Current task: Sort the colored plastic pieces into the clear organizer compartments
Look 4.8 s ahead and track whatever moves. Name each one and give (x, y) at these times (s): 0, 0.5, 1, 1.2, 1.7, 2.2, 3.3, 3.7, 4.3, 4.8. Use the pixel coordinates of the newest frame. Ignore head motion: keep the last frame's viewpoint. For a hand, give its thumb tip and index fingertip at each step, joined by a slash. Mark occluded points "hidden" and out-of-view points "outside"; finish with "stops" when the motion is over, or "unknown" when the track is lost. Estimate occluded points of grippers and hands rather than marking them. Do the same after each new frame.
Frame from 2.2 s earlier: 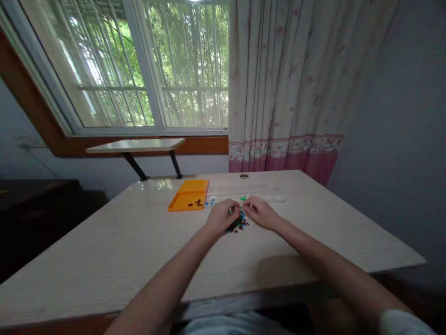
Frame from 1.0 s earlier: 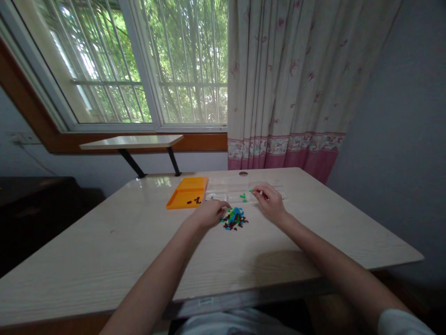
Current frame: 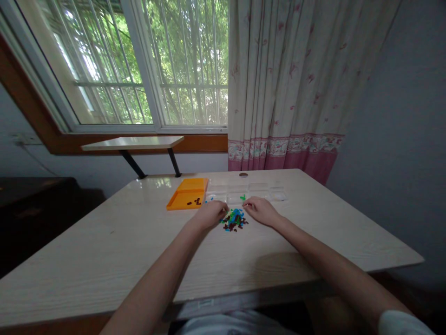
small green plastic piece: hidden (239, 208) (238, 209) (239, 209) (245, 201) (255, 189) hidden hidden hidden hidden
left hand: (225, 212)/(228, 212) (237, 210)/(239, 209) (238, 210)/(238, 210) (238, 211)/(236, 211) (228, 206)/(228, 209) (215, 221)/(219, 220) (215, 222)/(215, 223) (227, 215)/(231, 215) (233, 218)/(235, 217) (235, 212)/(235, 211)
right hand: (246, 207)/(243, 207) (239, 212)/(239, 212) (241, 211)/(239, 208) (242, 212)/(240, 210) (247, 203)/(245, 201) (257, 193)/(256, 189) (251, 195)/(250, 193) (240, 215)/(237, 213) (240, 217)/(236, 215) (241, 213)/(239, 211)

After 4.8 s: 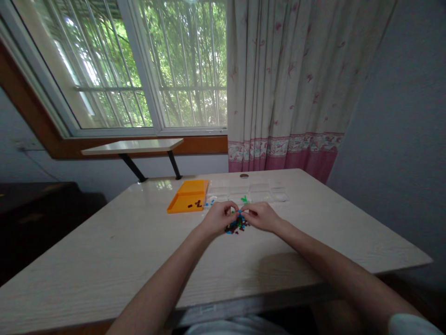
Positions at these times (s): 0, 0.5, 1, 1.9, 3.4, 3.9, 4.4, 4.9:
small blue plastic piece: (239, 212) (226, 196) (215, 195) hidden hidden hidden hidden hidden
small dark brown plastic piece: hidden hidden hidden hidden (242, 211) (241, 211) (227, 191) (221, 189)
left hand: (238, 214)/(238, 213) (225, 198)/(224, 198) (215, 196)/(213, 196) (231, 211)/(234, 211) (239, 212)/(241, 209) (238, 212)/(240, 210) (225, 194)/(225, 193) (220, 192)/(219, 191)
right hand: (244, 214)/(242, 213) (249, 214)/(245, 215) (249, 221)/(246, 222) (250, 222)/(244, 222) (242, 211)/(242, 213) (242, 212)/(242, 214) (245, 215)/(244, 215) (247, 217)/(245, 216)

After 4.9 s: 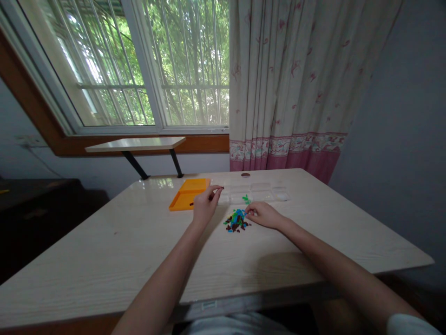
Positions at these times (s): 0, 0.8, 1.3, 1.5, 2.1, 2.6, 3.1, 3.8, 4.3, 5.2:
small blue plastic piece: hidden hidden (241, 211) (241, 211) (235, 199) (234, 197) (217, 199) hidden hidden hidden
small white plastic piece: hidden hidden hidden hidden hidden hidden hidden (242, 210) (242, 210) (262, 187)
left hand: (221, 191)/(221, 190) (229, 207)/(227, 207) (241, 214)/(239, 211) (239, 213)/(239, 211) (233, 202)/(233, 200) (232, 199)/(231, 196) (217, 199)/(215, 199) (241, 216)/(241, 217) (239, 211)/(240, 213) (241, 220)/(238, 218)
right hand: (247, 216)/(246, 215) (245, 209)/(244, 210) (241, 212)/(241, 214) (242, 212)/(242, 213) (246, 210)/(244, 212) (247, 216)/(243, 213) (248, 216)/(246, 217) (243, 215)/(244, 214) (245, 213)/(244, 212) (265, 189)/(264, 188)

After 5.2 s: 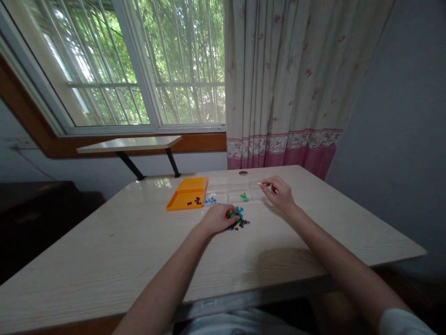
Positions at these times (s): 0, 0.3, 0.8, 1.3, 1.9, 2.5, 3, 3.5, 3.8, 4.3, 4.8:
long dark brown plastic piece: hidden hidden hidden hidden (241, 205) (232, 191) (228, 187) (193, 191) (190, 194) (186, 199) (186, 199)
left hand: (239, 218)/(236, 216) (239, 217)/(237, 216) (239, 219)/(239, 217) (238, 215)/(239, 214) (238, 206)/(239, 209) (228, 196)/(228, 192) (225, 192)/(224, 188) (193, 194)/(189, 194) (198, 192)/(196, 190) (237, 211)/(236, 208) (235, 210)/(236, 207)
right hand: (263, 186)/(262, 185) (262, 187)/(261, 186) (266, 185)/(266, 185) (257, 196)/(254, 196) (243, 208)/(241, 205) (242, 211)/(241, 207) (241, 219)/(239, 217) (240, 216)/(239, 215) (241, 213)/(239, 212) (242, 207)/(241, 207) (242, 210)/(240, 206)

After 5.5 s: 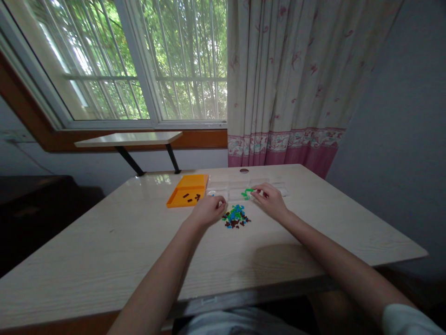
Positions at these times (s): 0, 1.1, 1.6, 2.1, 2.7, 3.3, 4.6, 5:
left hand: (224, 205)/(224, 206) (222, 208)/(223, 211) (221, 212)/(224, 212) (221, 212)/(225, 212) (227, 209)/(230, 207) (228, 210)/(231, 211) (233, 197)/(233, 194) (234, 196)/(234, 193)
right hand: (253, 193)/(252, 190) (254, 192)/(253, 189) (255, 191)/(253, 188) (251, 191)/(250, 187) (244, 206)/(236, 202) (245, 211)/(240, 209) (247, 206)/(244, 206) (247, 206)/(244, 206)

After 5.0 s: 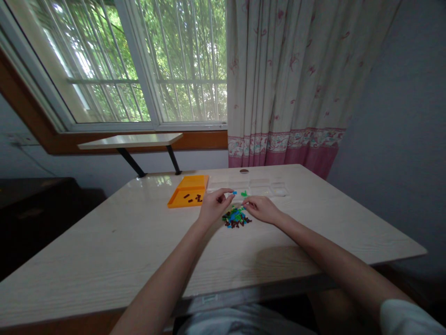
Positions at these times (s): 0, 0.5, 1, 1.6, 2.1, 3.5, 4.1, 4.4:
small blue plastic piece: (235, 193) (219, 188) hidden hidden hidden hidden hidden hidden
small blue plastic piece: hidden hidden hidden hidden (239, 205) (233, 190) (226, 187) (209, 191)
left hand: (233, 196)/(233, 193) (219, 191)/(218, 190) (225, 201)/(226, 200) (236, 208)/(237, 209) (239, 208)/(238, 208) (231, 193)/(231, 192) (223, 190)/(223, 189) (209, 191)/(207, 192)

